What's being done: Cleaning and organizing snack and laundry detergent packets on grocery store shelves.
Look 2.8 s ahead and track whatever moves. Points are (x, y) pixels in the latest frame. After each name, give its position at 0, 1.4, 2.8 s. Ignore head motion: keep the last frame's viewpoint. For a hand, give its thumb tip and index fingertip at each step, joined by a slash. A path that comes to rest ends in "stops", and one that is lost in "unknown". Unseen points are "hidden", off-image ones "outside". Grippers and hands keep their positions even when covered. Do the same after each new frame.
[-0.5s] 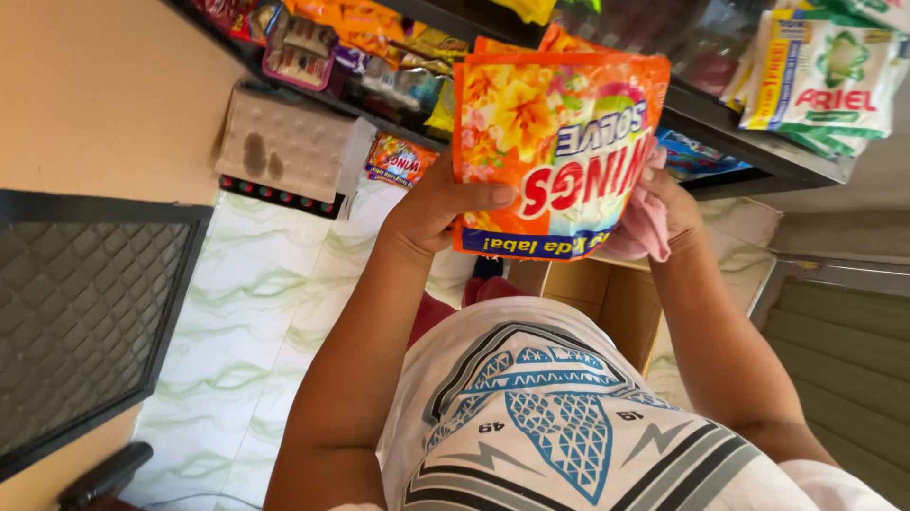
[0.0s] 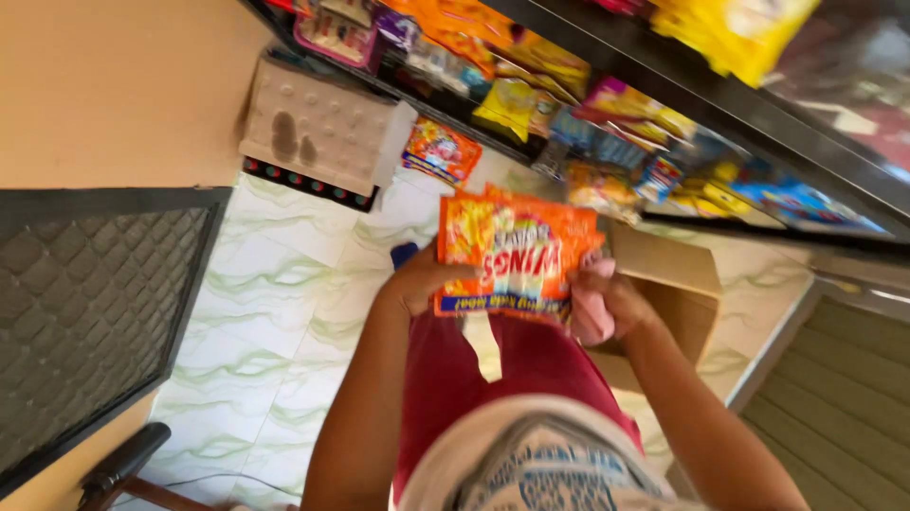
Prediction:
bunch of orange Wings detergent packets: (513, 255) (448, 159) (507, 199)
pink cloth: (591, 307) (479, 199) (657, 263)
left hand: (477, 275)/(476, 228) (435, 184)/(431, 150) (594, 240)/(596, 221)
right hand: (576, 273)/(567, 260) (475, 183)/(479, 180) (638, 255)/(635, 211)

